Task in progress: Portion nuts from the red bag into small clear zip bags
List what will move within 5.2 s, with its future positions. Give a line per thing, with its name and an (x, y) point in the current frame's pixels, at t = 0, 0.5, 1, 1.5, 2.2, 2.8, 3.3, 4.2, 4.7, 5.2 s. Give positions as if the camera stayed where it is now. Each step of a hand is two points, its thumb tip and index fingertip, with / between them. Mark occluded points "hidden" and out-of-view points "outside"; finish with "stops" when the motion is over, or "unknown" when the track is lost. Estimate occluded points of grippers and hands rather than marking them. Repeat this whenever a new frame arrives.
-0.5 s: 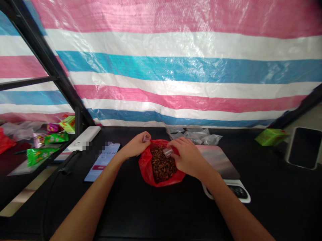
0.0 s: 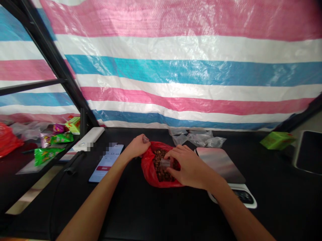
small clear zip bag: (145, 140) (148, 139) (150, 142) (152, 141) (157, 141) (162, 147) (161, 146) (155, 141) (156, 142) (159, 143)
small clear plastic scoop cup: (166, 163) (169, 156) (165, 154) (168, 156) (170, 142) (167, 145) (166, 145) (179, 139) (178, 150) (176, 151)
left hand: (150, 143)/(149, 143) (153, 143)/(153, 143) (157, 146)/(157, 147) (161, 145)/(159, 145) (161, 143)/(161, 141) (168, 149)/(169, 144) (166, 149)/(168, 145) (156, 146)/(159, 143) (157, 145)/(160, 144) (162, 145)/(165, 144)
right hand: (169, 168)/(167, 162) (170, 160)/(170, 155) (167, 159)/(167, 154) (170, 160)/(168, 155) (172, 147)/(171, 142) (172, 148)/(165, 135) (169, 149)/(164, 140) (182, 142)/(176, 135) (180, 152)/(173, 149) (178, 154)/(176, 150)

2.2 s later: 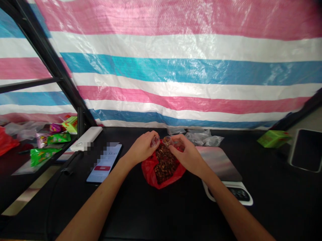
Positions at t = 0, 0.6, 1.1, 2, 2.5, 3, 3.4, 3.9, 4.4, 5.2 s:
small clear zip bag: (155, 141) (160, 147) (160, 146) (153, 140) (154, 142) (157, 143) (156, 143) (158, 143) stops
small clear plastic scoop cup: (168, 141) (165, 145) (164, 144) (177, 139) (176, 150) (174, 151) (171, 152) (171, 153) (174, 147) (167, 142)
left hand: (159, 143)/(159, 141) (166, 149)/(167, 144) (164, 149)/(166, 144) (154, 146)/(157, 143) (156, 145)/(158, 144) (161, 145)/(163, 144) (162, 145)/(165, 145) (165, 147)/(166, 144) (162, 144)/(162, 142) (170, 149)/(167, 143)
right hand: (170, 146)/(169, 142) (170, 148)/(163, 134) (167, 148)/(161, 140) (180, 141)/(174, 134) (178, 152)/(171, 149) (177, 154)/(174, 149) (174, 155)/(171, 150) (171, 155)/(167, 150) (175, 151)/(169, 145) (171, 146)/(166, 139)

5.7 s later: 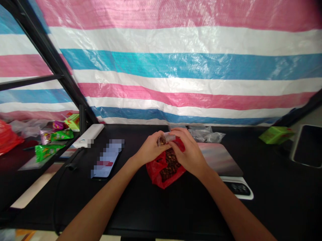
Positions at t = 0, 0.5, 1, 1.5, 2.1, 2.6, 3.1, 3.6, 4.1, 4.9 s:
small clear zip bag: (161, 141) (157, 136) (158, 141) (155, 135) (160, 143) (151, 131) (162, 137) (185, 136) (222, 159) (222, 159)
small clear plastic scoop cup: (170, 137) (175, 137) (171, 148) (170, 147) (167, 143) (171, 147) (172, 150) stops
left hand: (172, 145)/(167, 142) (167, 142)/(162, 137) (162, 149)/(161, 143) (163, 138)/(161, 136) (169, 148)/(170, 142) (160, 133)/(157, 131) (170, 144)/(170, 131) (150, 127)/(152, 122) (151, 130)/(151, 126) (155, 133)/(157, 131)
right hand: (174, 142)/(169, 135) (178, 142)/(176, 136) (172, 152)/(169, 146) (174, 149)/(169, 144) (171, 145)/(164, 140) (173, 150)/(169, 143) (164, 150)/(165, 134) (185, 142)/(185, 134) (235, 156)/(233, 144) (246, 155)/(240, 155)

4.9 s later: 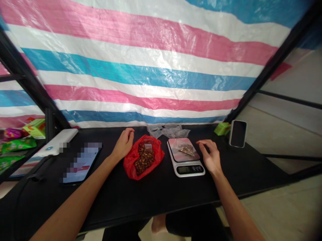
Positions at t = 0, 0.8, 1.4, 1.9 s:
small clear zip bag: (186, 149) (169, 133) (137, 141) (140, 141)
left hand: (133, 133)/(135, 132) (139, 134)/(140, 133) (137, 127)/(138, 129) (144, 146)/(145, 132)
right hand: (200, 143)/(197, 144) (166, 139)/(166, 128) (148, 145)/(145, 135) (148, 149)/(144, 147)

